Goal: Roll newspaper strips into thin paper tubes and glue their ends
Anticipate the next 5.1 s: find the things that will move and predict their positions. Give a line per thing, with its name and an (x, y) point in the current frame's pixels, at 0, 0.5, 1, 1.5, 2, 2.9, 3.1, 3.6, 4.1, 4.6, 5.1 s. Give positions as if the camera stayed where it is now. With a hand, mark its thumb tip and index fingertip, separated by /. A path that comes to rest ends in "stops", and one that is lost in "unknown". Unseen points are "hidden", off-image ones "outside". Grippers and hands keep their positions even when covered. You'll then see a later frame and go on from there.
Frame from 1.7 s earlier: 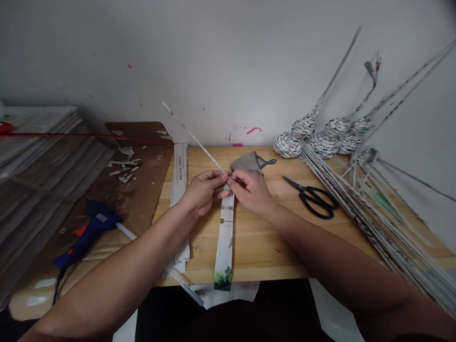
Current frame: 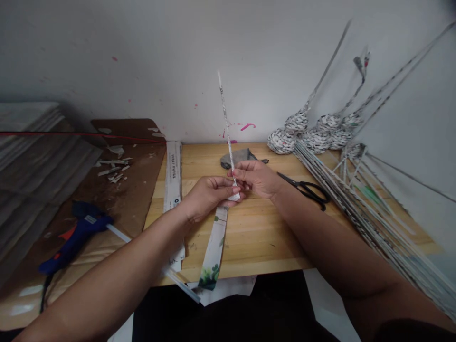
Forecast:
left hand: (243, 189)/(243, 188) (242, 190)/(245, 187) (246, 196)/(248, 194) (246, 197)/(248, 193) (247, 196)/(250, 193) stops
right hand: (231, 171)/(231, 176) (232, 176)/(232, 183) (231, 177)/(235, 180) (231, 179)/(234, 183) (231, 179)/(235, 179) (232, 181)/(233, 185) (233, 178)/(235, 181) (233, 178)/(232, 183) (231, 184)/(238, 185) (233, 179)/(237, 181) (233, 179)/(238, 182)

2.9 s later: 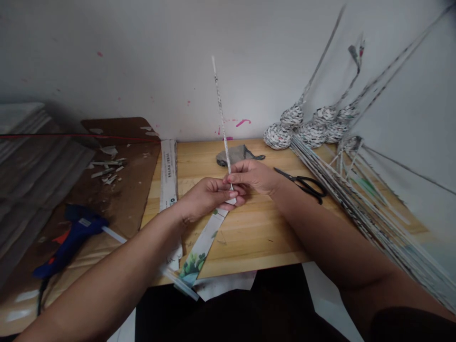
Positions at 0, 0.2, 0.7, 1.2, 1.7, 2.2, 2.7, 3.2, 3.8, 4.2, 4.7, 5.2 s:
newspaper strip partly rolled into a thin tube: (231, 182) (233, 182) (233, 183) (232, 183) (233, 182) (233, 182) (234, 183) (234, 183) (234, 183) (234, 182) (240, 158) (274, 136)
left hand: (242, 195)/(246, 192) (242, 195)/(246, 193) (242, 196)/(246, 195) (242, 196)/(246, 194) (242, 196)/(246, 194) (242, 196)/(246, 193) (242, 197)/(246, 198) (243, 197)/(245, 200) (242, 196)/(246, 201) (240, 195)/(245, 197) (226, 184)/(224, 186) (172, 143)/(169, 128)
right hand: (227, 178)/(229, 183) (228, 175)/(231, 178) (228, 175)/(228, 181) (227, 181)/(234, 182) (228, 176)/(233, 178) (228, 176)/(233, 179) (229, 171)/(233, 174) (230, 171)/(226, 179) (228, 173)/(233, 176) (228, 180)/(229, 176) (231, 161)/(234, 159) (247, 139)/(253, 141)

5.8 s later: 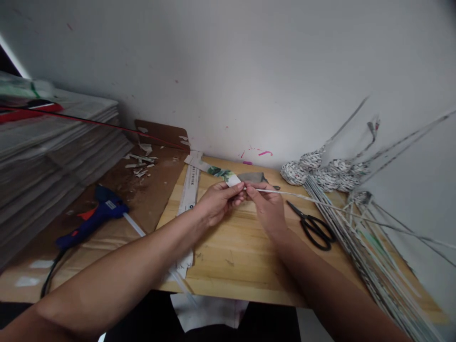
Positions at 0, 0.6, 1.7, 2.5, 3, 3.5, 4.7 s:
newspaper strip partly rolled into a thin tube: (265, 191) (255, 192) (265, 192) (251, 194) (251, 194) (245, 192) (251, 198)
left hand: (246, 184)/(245, 187) (238, 176)/(234, 179) (249, 194)/(252, 187) unknown
right hand: (248, 189)/(248, 187) (238, 197)/(234, 204) (256, 186)/(253, 185) (247, 193)/(243, 192) (247, 193)/(243, 192) (245, 195)/(244, 192) (243, 197)/(242, 196)

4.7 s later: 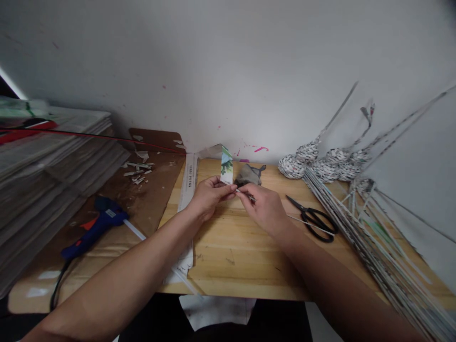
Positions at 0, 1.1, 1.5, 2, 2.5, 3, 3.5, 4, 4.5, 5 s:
left hand: (239, 186)/(232, 183) (235, 185)/(232, 180) (231, 184)/(232, 179) (234, 182)/(233, 182) (237, 182)/(233, 184) (234, 180)/(230, 183) stops

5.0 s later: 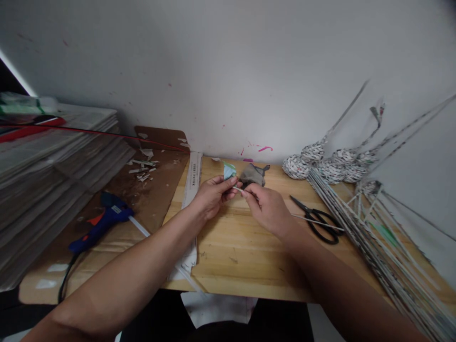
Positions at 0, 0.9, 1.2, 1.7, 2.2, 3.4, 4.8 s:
newspaper strip partly rolled into a thin tube: (253, 196) (255, 200) (257, 200) (257, 200) (260, 204) (263, 205) (266, 208)

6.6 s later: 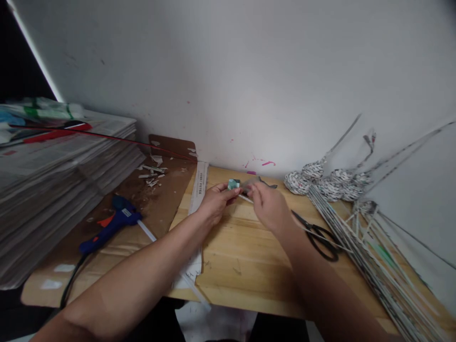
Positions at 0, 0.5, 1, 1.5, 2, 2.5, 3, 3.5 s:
newspaper strip partly rolled into a thin tube: (298, 225) (289, 225) (289, 226) (290, 227) (290, 228) (292, 227) (290, 229) (293, 233)
right hand: (254, 189)/(248, 187) (244, 197)/(244, 197) (243, 199)/(242, 199) (241, 200)/(242, 202) stops

